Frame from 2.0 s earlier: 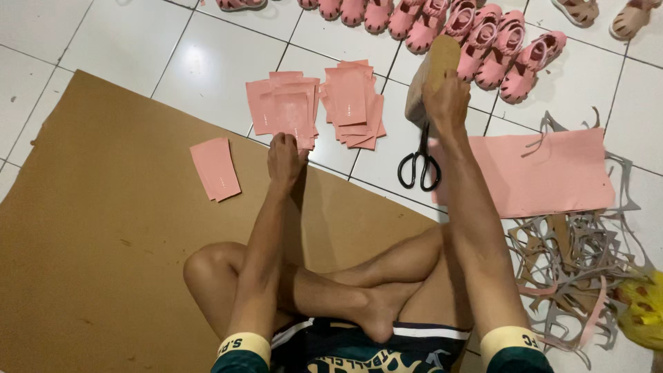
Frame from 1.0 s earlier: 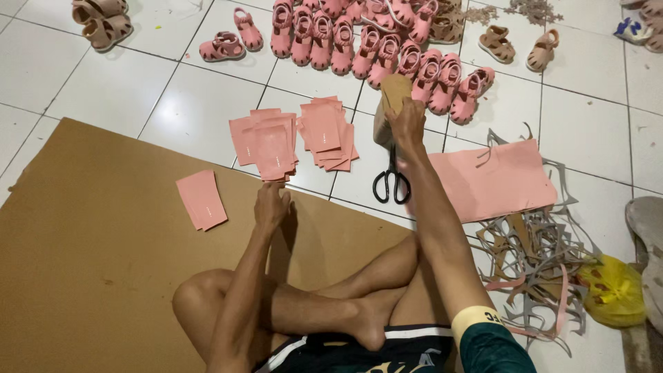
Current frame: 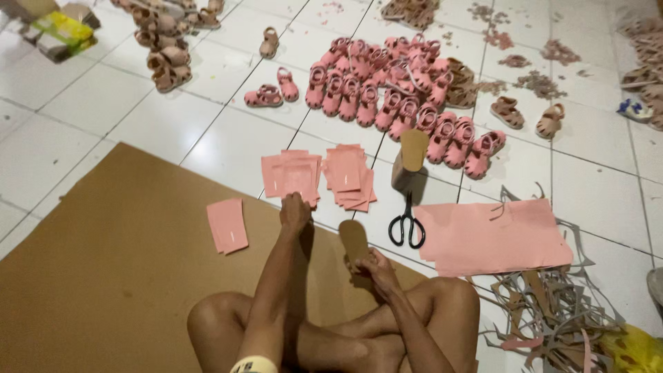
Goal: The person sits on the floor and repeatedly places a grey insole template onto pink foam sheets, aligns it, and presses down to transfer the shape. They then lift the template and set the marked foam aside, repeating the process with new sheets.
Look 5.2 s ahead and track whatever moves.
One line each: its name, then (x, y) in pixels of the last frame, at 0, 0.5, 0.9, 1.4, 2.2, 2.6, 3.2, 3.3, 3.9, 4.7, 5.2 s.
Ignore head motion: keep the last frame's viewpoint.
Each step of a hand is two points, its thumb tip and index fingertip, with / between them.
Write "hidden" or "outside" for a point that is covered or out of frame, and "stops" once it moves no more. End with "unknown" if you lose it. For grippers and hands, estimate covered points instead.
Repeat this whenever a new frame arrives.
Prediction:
grey and tan insole: (354, 243) (346, 259) (349, 234) (308, 198) (358, 271) (348, 287) (352, 282) (367, 287) (387, 284) (375, 264) (372, 264)
small pink foam sheet: (298, 182) (298, 182) (296, 181) (250, 177) (339, 243) stops
left hand: (310, 196)/(300, 190) (319, 199)/(299, 190) (312, 191)/(300, 188) (255, 185)/(249, 188) (349, 290)/(348, 275) (332, 275)/(334, 266) (344, 274)/(342, 256) (356, 279)/(354, 260) (377, 278)/(375, 258) (361, 260)/(353, 245) (360, 262)/(351, 245)
right hand: (353, 257)/(355, 247) (341, 266)/(341, 262) (341, 237)/(334, 235) (300, 196)/(293, 195) (351, 271)/(356, 267) (364, 268)/(354, 267) (365, 266)/(361, 264) (378, 262)/(378, 259) (411, 265)/(410, 260) (399, 275)/(394, 270) (407, 273)/(403, 261)

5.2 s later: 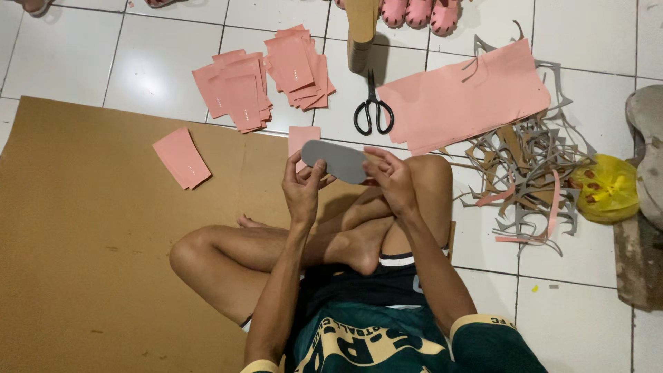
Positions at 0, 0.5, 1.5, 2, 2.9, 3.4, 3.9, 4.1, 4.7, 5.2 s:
grey and tan insole: (336, 162) (345, 174) (350, 173) (355, 178) (330, 44) (343, 40) (332, 93) (340, 109) (332, 163) (362, 173)
tall stack of tan insoles: (360, 31) (360, 31) (360, 31) (360, 31) (364, 24) (379, 34) (364, 83) (370, 100) (365, 103) (365, 103)
left hand: (321, 163)/(310, 148) (335, 164)/(329, 155) (323, 159)/(329, 167) (351, 181)/(349, 176) (336, 39)/(340, 59) (351, 39)/(348, 53) (341, 95)/(338, 100) (349, 110)/(342, 117) (333, 176)/(335, 173) (308, 172)/(292, 161)
right hand: (373, 161)/(368, 150) (368, 167)/(365, 155) (366, 159)/(361, 149) (371, 158)/(368, 147) (345, 22)/outside (372, 28)/(394, 16) (356, 75)/(383, 64) (360, 94)/(388, 80) (336, 157)/(344, 146) (360, 150)/(360, 151)

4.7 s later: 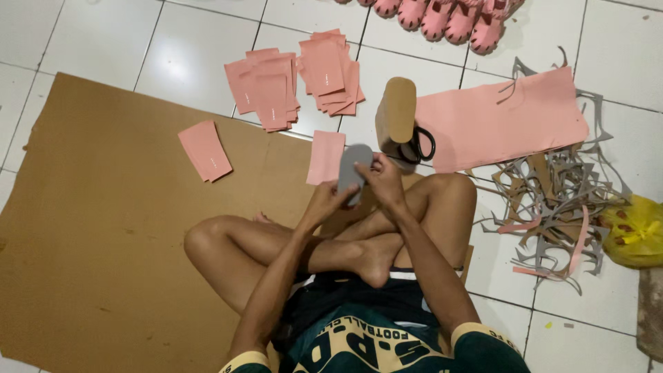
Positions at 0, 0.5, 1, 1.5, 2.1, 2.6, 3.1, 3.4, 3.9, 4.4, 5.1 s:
grey and tan insole: (354, 173) (384, 187) (366, 191) (359, 203) (376, 205) (388, 211) (394, 211) (396, 195) (357, 179) (367, 182) (350, 162)
small pink foam sheet: (325, 157) (332, 160) (317, 154) (333, 163) (357, 158) (359, 170) (354, 173) (338, 175) (331, 166) (331, 166) (322, 171)
left hand: (354, 186)/(356, 183) (328, 178)/(314, 166) (298, 157)/(303, 147) (301, 163)/(303, 150) (340, 179)/(335, 164) (324, 179)/(321, 182) (319, 183)/(314, 187) (314, 173)/(310, 168) (314, 170)/(309, 167) (315, 187)/(311, 187) (313, 173)/(303, 152)
right hand: (359, 168)/(368, 157) (385, 164)/(384, 164) (375, 159)/(366, 166) (351, 165)/(346, 164) (371, 167)/(365, 180) (392, 162)/(375, 153) (395, 168)/(380, 167) (420, 155)/(391, 162) (375, 154)/(371, 160) (372, 158)/(374, 152) (366, 151)/(368, 145)

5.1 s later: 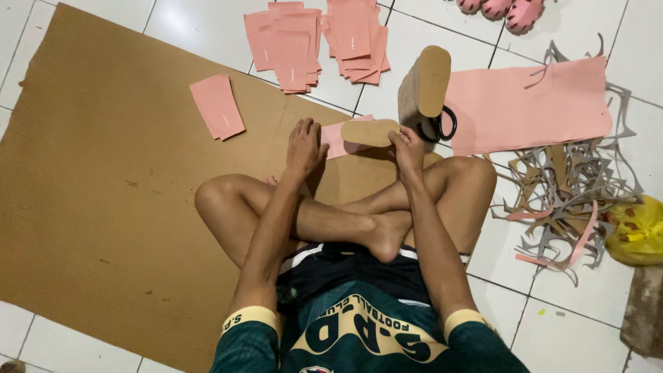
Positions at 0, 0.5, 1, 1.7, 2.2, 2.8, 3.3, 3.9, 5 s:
grey and tan insole: (370, 133) (376, 132) (380, 131) (395, 133) (383, 132) (362, 134) (347, 133) stops
left hand: (330, 141)/(322, 117) (331, 139)/(324, 118) (323, 132)/(327, 121) (318, 141)/(321, 137) (315, 123)/(313, 121) (315, 144)/(314, 132) (318, 156)/(321, 140) stops
right hand: (388, 123)/(390, 117) (397, 126)/(398, 118) (402, 122)/(404, 114) (419, 130)/(419, 121) (408, 127)/(407, 121) (379, 123)/(381, 114) (363, 125)/(369, 118) stops

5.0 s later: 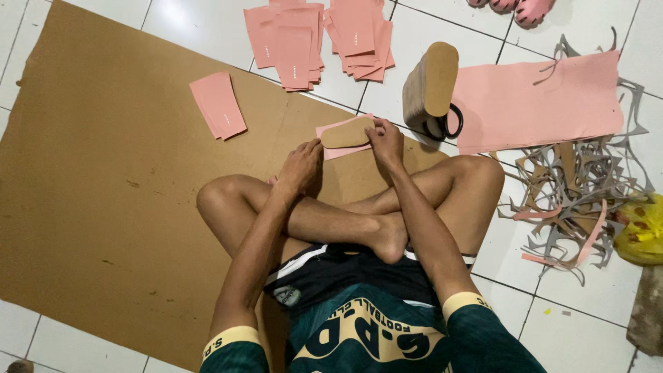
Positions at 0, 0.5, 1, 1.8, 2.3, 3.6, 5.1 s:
small pink foam sheet: (345, 140) (345, 140) (345, 138) (349, 134) (387, 101) (408, 22) (436, 30)
left hand: (320, 157)/(323, 142) (318, 160)/(325, 140) (326, 166)/(324, 146) (334, 155)/(333, 147) (352, 145)/(356, 143) (358, 96)/(360, 91) (354, 97)/(364, 84)
right hand: (364, 124)/(371, 119) (364, 128)/(374, 119) (363, 131)/(377, 124) (387, 120)/(388, 113) (398, 93)/(394, 95) outside (444, 13)/outside

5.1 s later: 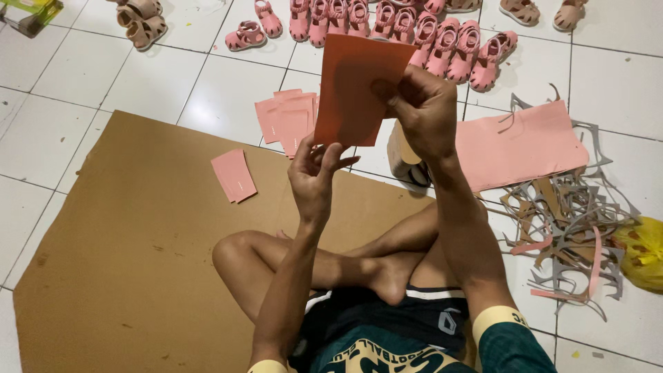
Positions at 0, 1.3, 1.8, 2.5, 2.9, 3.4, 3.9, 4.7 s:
small pink foam sheet: (356, 91) (353, 122) (358, 118) (349, 115) (342, 109) (346, 112) (347, 113) (340, 110)
left hand: (330, 147)/(338, 138) (339, 154)/(341, 148) (336, 155)/(343, 153) (342, 161)/(338, 145) (335, 161)/(332, 159) (335, 163)/(336, 165) (330, 161)/(332, 159) (319, 151)/(325, 146)
right hand: (381, 85)/(376, 70) (384, 88)/(385, 78) (391, 82)/(393, 74) (371, 79)/(372, 60) (352, 99)/(351, 89) (355, 99)/(353, 82) (359, 101)/(356, 85) (353, 134)/(350, 119)

